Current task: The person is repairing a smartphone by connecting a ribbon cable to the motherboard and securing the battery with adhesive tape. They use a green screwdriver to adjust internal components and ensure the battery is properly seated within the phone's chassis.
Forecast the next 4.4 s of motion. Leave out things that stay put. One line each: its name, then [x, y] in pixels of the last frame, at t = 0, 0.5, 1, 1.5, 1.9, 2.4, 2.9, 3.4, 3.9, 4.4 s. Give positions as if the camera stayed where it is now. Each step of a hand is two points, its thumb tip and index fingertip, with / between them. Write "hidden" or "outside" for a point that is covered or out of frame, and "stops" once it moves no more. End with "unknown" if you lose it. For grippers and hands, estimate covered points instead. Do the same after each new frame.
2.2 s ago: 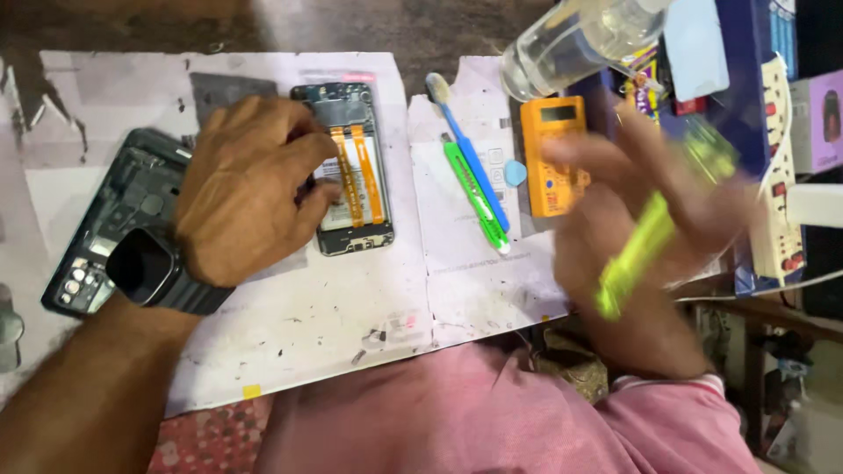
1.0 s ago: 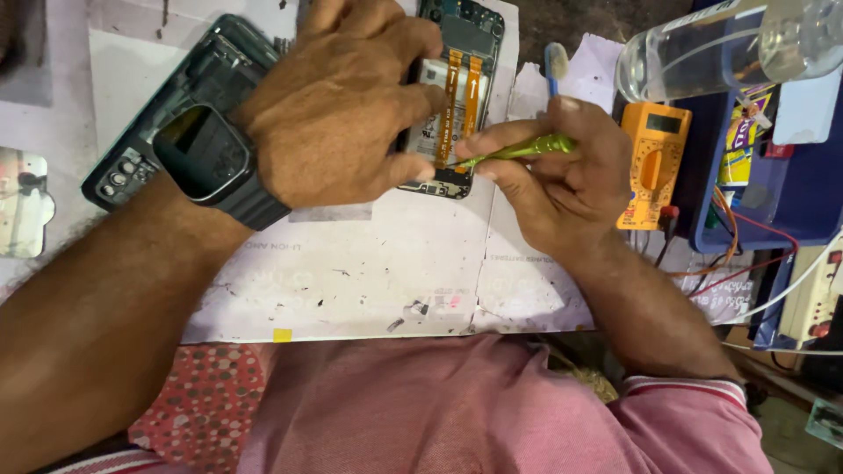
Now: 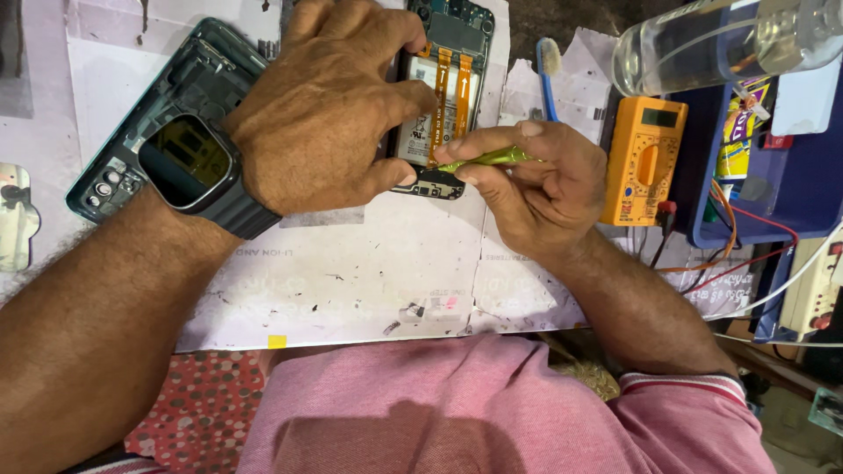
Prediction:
green screwdriver: [491, 158] [492, 157] [500, 150] [495, 148] [461, 172] [458, 178] stops
right hand: [477, 175]/[519, 128] [475, 174]/[522, 123] [484, 163]/[539, 112] [478, 164]/[531, 113] [459, 191]/[488, 147] [466, 185]/[469, 149] [449, 208]/[465, 160] [461, 175]/[467, 147] [452, 201]/[460, 162] [461, 185]/[463, 147]

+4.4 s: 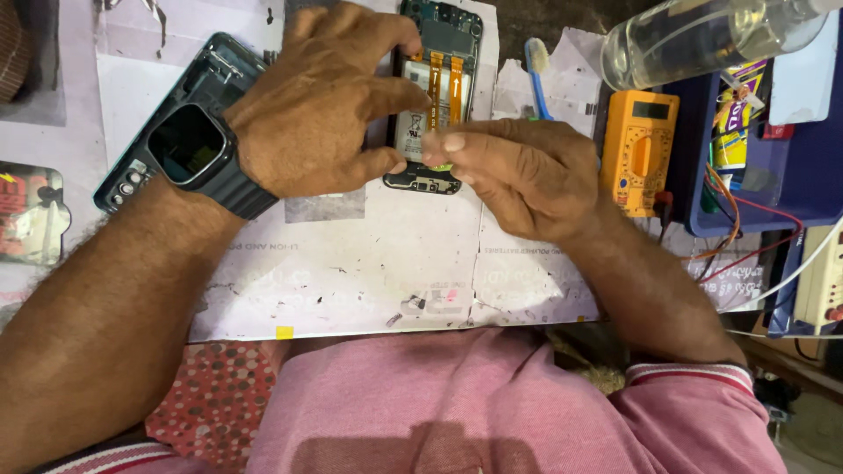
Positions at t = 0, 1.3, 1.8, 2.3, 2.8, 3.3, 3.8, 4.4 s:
green screwdriver: [443, 167] [446, 164] [448, 166] [438, 174] [443, 167] [447, 165] [465, 150] [530, 161]
left hand: [396, 168]/[423, 107] [394, 169]/[424, 106] [395, 170]/[423, 107] [396, 170]/[421, 109] [396, 167]/[424, 104] [400, 166]/[422, 105] [401, 166]/[420, 108] [418, 174]/[427, 95]
right hand: [450, 176]/[447, 137] [458, 167]/[450, 133] [439, 185]/[443, 136] [440, 181]/[438, 145] [435, 184]/[447, 133] [443, 172]/[438, 136] [439, 161]/[457, 112] [514, 169]/[543, 124]

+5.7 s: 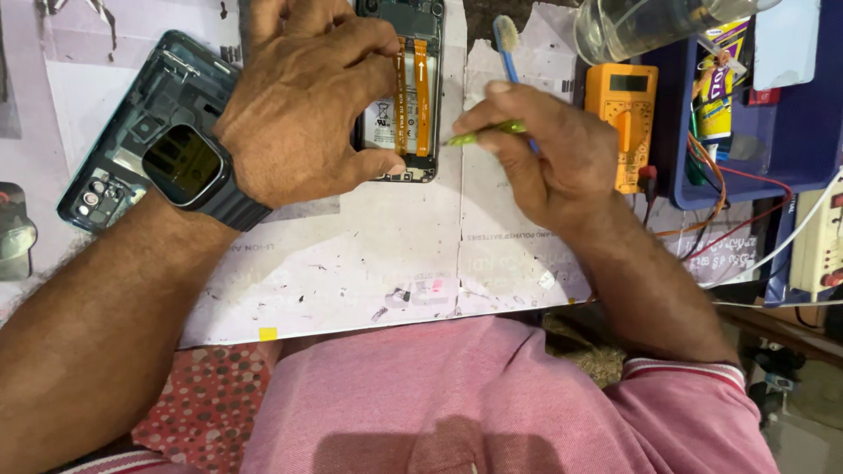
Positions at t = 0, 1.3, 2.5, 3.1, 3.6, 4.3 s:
green screwdriver: [490, 132] [488, 146] [497, 141] [495, 141] [486, 147] [472, 158]
right hand: [483, 136]/[494, 88] [480, 146]/[506, 103] [485, 141]/[520, 91] [482, 141]/[515, 95] [471, 156]/[496, 105] [466, 168]/[485, 126]

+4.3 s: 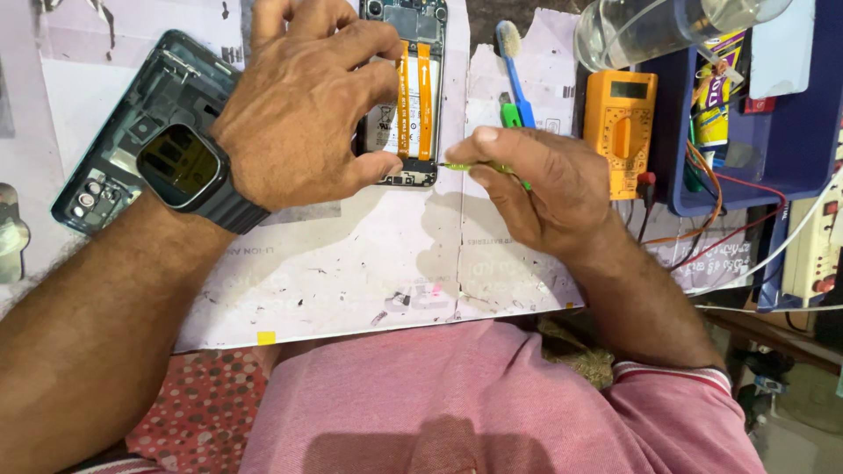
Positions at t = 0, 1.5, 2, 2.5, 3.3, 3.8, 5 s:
green screwdriver: [472, 165] [472, 165] [478, 170] [477, 165] [479, 163] [474, 165] [491, 144]
left hand: [392, 162]/[399, 96] [380, 165]/[393, 102] [367, 161]/[389, 102] stops
right hand: [466, 174]/[485, 134] [472, 170]/[475, 126] [463, 176]/[471, 136] [463, 166]/[465, 137] [471, 164]/[466, 127] [462, 177]/[468, 127] [471, 155]/[490, 107]

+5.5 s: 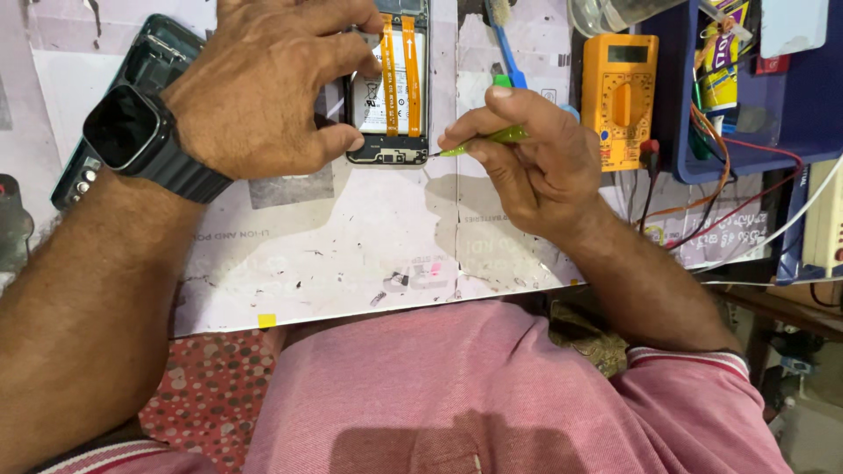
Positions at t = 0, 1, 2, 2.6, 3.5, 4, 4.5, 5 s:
green screwdriver: [490, 140] [476, 146] [450, 159] [460, 155] [452, 165] stops
right hand: [477, 144]/[499, 91] [464, 152]/[494, 104] [447, 169]/[458, 128] [452, 165]/[471, 122] [461, 169]/[451, 142] [452, 182]/[457, 145] [461, 168]/[461, 137] [450, 174]/[455, 132]

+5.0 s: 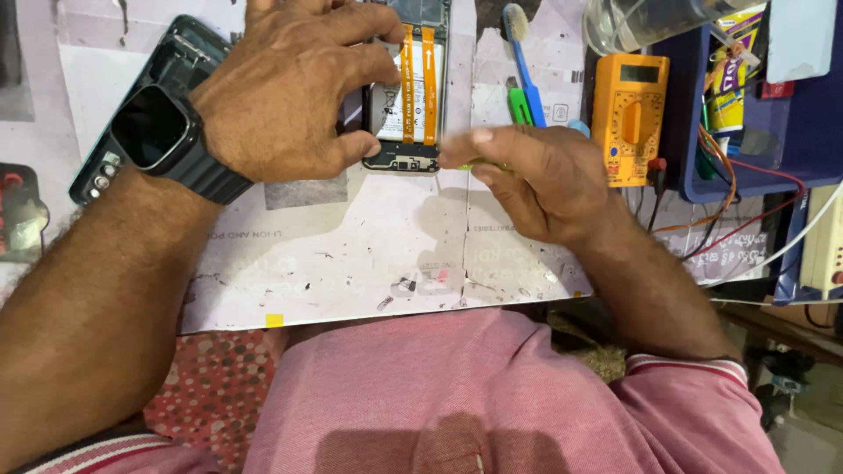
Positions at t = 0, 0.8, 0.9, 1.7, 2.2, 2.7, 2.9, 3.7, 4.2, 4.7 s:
green screwdriver: [469, 165] [472, 161] [473, 158] [475, 153] [475, 150] [468, 153] [438, 162] [443, 169] [439, 165] hidden
right hand: [465, 177]/[475, 137] [468, 164]/[472, 128] [466, 161]/[476, 124] [458, 159]/[478, 112] [459, 157]/[478, 106] [447, 164]/[472, 112] [438, 166]/[449, 122] [441, 187]/[445, 142] [465, 163]/[449, 139] [442, 190]/[436, 163]

